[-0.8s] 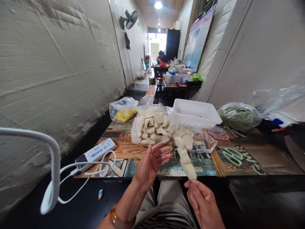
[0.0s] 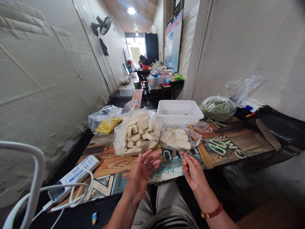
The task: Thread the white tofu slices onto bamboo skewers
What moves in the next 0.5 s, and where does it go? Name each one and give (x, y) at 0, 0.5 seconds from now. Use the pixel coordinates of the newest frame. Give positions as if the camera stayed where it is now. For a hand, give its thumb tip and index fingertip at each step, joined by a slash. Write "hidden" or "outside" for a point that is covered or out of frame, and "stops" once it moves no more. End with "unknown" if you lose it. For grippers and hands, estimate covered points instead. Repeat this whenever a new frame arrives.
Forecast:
right hand: (184, 153)/(182, 153) (181, 148)/(180, 146)

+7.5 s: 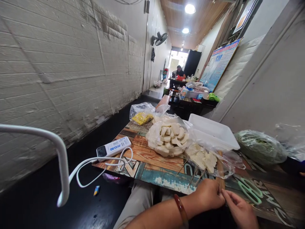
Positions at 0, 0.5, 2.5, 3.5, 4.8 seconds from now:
bundle of bamboo skewers: (221, 177) (219, 174) (238, 192) stops
single bamboo skewer: hidden hidden (212, 194) (184, 173) (185, 174)
right hand: (222, 191)/(220, 195) (217, 184)/(220, 193) (237, 170)/(237, 169) (184, 173)/(181, 175) (184, 175)/(181, 178)

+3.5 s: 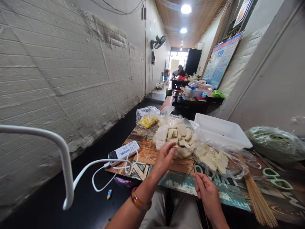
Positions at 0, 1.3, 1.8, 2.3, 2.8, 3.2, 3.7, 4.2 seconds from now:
single bamboo skewer: (195, 174) (196, 176) (201, 182) (202, 182) (201, 181) (200, 179) (201, 178) (203, 179)
white tofu slice: hidden (172, 136) (183, 154) (178, 144) hidden hidden hidden hidden
left hand: (174, 148)/(176, 144) (170, 136)/(170, 137) (184, 153)/(184, 153) (180, 144)/(177, 143) (174, 138)/(175, 135) (177, 133)/(179, 130) (182, 131)/(183, 125) (186, 136)/(185, 134)
right hand: (195, 175)/(192, 177) (196, 177)/(193, 180) (201, 184)/(196, 183) (203, 184)/(198, 183) (201, 183)/(196, 184) (200, 181)/(195, 182) (201, 180)/(197, 180) (204, 182)/(198, 182)

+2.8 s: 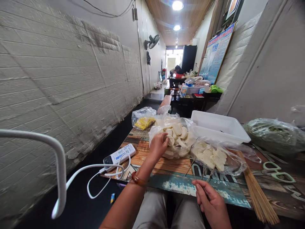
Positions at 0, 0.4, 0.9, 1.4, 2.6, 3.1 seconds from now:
single bamboo skewer: (196, 182) (196, 180) (196, 178) (198, 179) (192, 191) (192, 190)
white tofu slice: hidden hidden (178, 129) (180, 132) (183, 167) (183, 167)
left hand: (168, 139)/(169, 136) (171, 133)/(173, 130) (176, 130)/(177, 125) (179, 136)/(179, 134) (183, 164)/(186, 161) (183, 164)/(185, 161)
right hand: (196, 184)/(192, 185) (195, 182)/(191, 183) (196, 180)/(193, 181) (198, 183)/(194, 182) (194, 202)/(189, 188) (193, 202)/(188, 187)

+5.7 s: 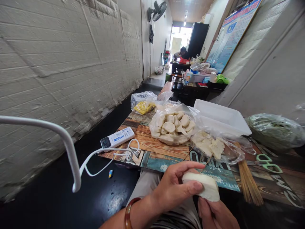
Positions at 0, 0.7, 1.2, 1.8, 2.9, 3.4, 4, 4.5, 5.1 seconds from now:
single bamboo skewer: (200, 194) (201, 198) (196, 188) (190, 181) (192, 170) (192, 171) (192, 176) stops
white tofu slice: (202, 186) (204, 189) (193, 176) (189, 170) (192, 171) (192, 172) (192, 176) stops
white tofu slice: hidden hidden hidden hidden (166, 126) (170, 131) (184, 150) stops
left hand: (204, 190)/(206, 170) (208, 190)/(210, 183) (196, 174)/(198, 170) (193, 165)/(197, 170) (167, 130)/(168, 121) (174, 135)/(167, 133) (188, 149)/(189, 148) (187, 150)/(189, 148) (187, 152)/(188, 150)
right hand: (202, 200)/(196, 197) (202, 200)/(195, 194) (193, 192)/(188, 192) (190, 189)/(185, 185) (193, 186)/(188, 185) (193, 187)/(188, 187) (194, 191)/(188, 193) (193, 191)/(188, 190) (192, 190)/(188, 190)

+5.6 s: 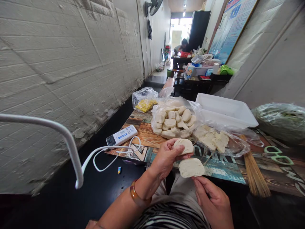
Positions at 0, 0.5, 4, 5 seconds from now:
single bamboo skewer: (192, 168) (191, 167) (200, 183) (190, 166)
white tofu slice: (192, 168) (191, 167) (202, 182) (190, 165)
white tofu slice: (183, 146) (185, 148) (192, 167) (185, 151)
left hand: (188, 147)/(188, 145) (190, 149)/(189, 146) (196, 165)/(205, 168) (192, 153)/(192, 150)
right hand: (193, 182)/(189, 182) (193, 180)/(189, 181) (197, 187)/(198, 205) (192, 178)/(186, 178)

